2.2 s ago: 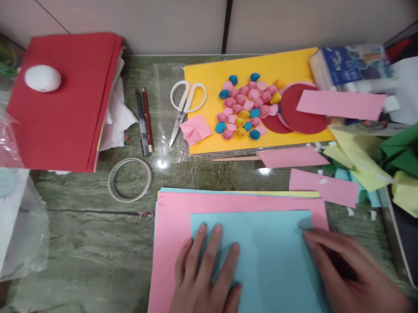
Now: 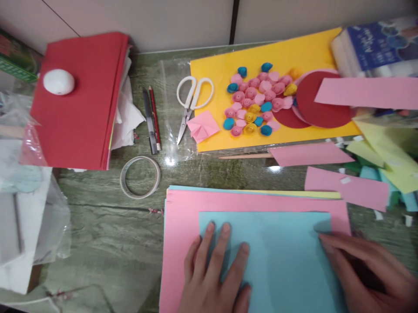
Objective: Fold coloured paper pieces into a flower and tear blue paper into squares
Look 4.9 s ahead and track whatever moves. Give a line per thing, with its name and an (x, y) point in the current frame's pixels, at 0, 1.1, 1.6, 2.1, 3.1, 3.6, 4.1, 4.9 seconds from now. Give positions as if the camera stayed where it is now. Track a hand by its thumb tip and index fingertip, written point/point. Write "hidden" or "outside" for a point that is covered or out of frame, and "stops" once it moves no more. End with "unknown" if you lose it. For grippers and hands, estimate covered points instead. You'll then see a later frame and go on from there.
left hand: (241, 278)/(247, 248) (250, 280)/(246, 249) (243, 273)/(246, 247) (247, 277)/(247, 248) (249, 280)/(247, 248) (250, 279)/(247, 247) (245, 279)/(246, 248) (249, 281)/(245, 249)

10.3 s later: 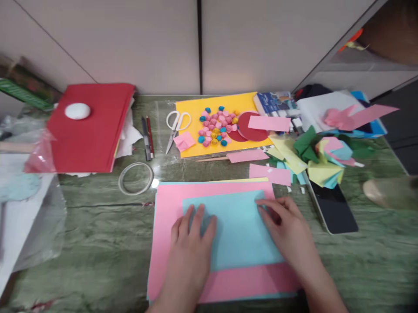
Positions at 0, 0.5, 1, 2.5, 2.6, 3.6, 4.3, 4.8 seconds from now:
left hand: (202, 231)/(214, 218) (216, 253)/(210, 211) (220, 271)/(210, 211) (188, 281)/(201, 220) (188, 281)/(201, 219) (189, 282)/(201, 217) outside/(236, 277) (213, 312)/(210, 281)
right hand: (264, 211)/(259, 204) (268, 256)/(264, 228) (233, 307)/(223, 267) (296, 300)/(281, 265) (298, 299)/(284, 265) (287, 291)/(277, 266) (255, 300)/(246, 275) (257, 290)/(249, 268)

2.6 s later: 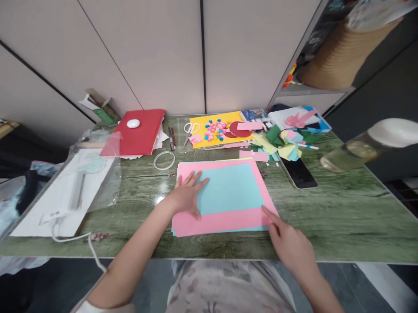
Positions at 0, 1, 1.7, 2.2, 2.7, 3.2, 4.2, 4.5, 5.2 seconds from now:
folded light blue paper sheet: (229, 188) (229, 188) (229, 188) (229, 188) (229, 188) (230, 190) (232, 210) (237, 228) (232, 187)
left hand: (200, 218)/(208, 179) (200, 218)/(208, 179) (238, 234)/(232, 209) (217, 232)/(214, 214) (203, 235)/(202, 216) (221, 224)/(224, 215) (220, 250)/(225, 246) (222, 269)/(227, 264) (215, 169)/(222, 164)
right hand: (275, 224)/(267, 209) (267, 219)/(261, 206) (245, 222)/(238, 207) (246, 219)/(241, 206) (248, 219)/(241, 207) (240, 219)/(233, 212) (228, 251)/(225, 247) (228, 269)/(226, 266) (251, 169)/(251, 178)

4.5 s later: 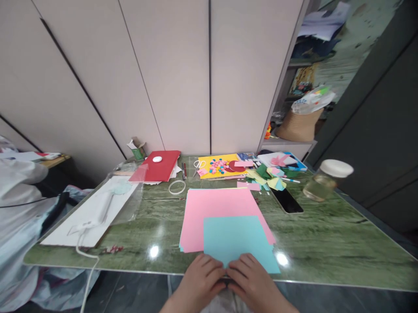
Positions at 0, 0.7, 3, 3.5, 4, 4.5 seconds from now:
folded light blue paper sheet: (237, 243) (230, 200) (210, 186) (225, 185) (241, 175) (232, 182)
left hand: (224, 280)/(228, 273) (217, 180)/(221, 177) unknown
right hand: (229, 280)/(228, 277) (238, 181)/(239, 187) (242, 172)/(237, 176) (235, 172)/(233, 177) (253, 163)/(252, 165) (242, 167)/(241, 169)

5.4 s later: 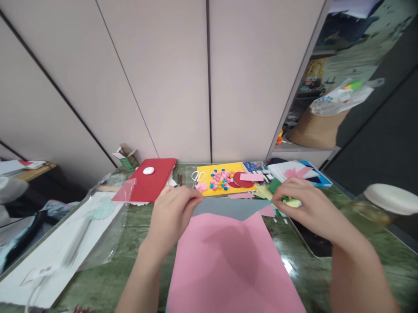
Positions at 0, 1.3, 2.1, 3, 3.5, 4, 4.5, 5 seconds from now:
folded light blue paper sheet: (230, 208) (232, 219) (228, 219) (237, 232) (263, 219) (245, 220) (238, 237) (219, 211)
left hand: (197, 197)/(198, 200) (207, 205)/(209, 209) (206, 198)/(207, 200) (215, 215)/(221, 218) (186, 203)/(189, 206) (218, 210)/(220, 208) (231, 219)/(230, 226) (192, 200)/(194, 203)
right hand: (278, 201)/(279, 206) (268, 209)/(265, 213) (252, 205)/(248, 203) (256, 216)/(252, 223) (291, 204)/(287, 203) (268, 208)/(266, 209) (248, 219)/(247, 225) (291, 191)/(293, 195)

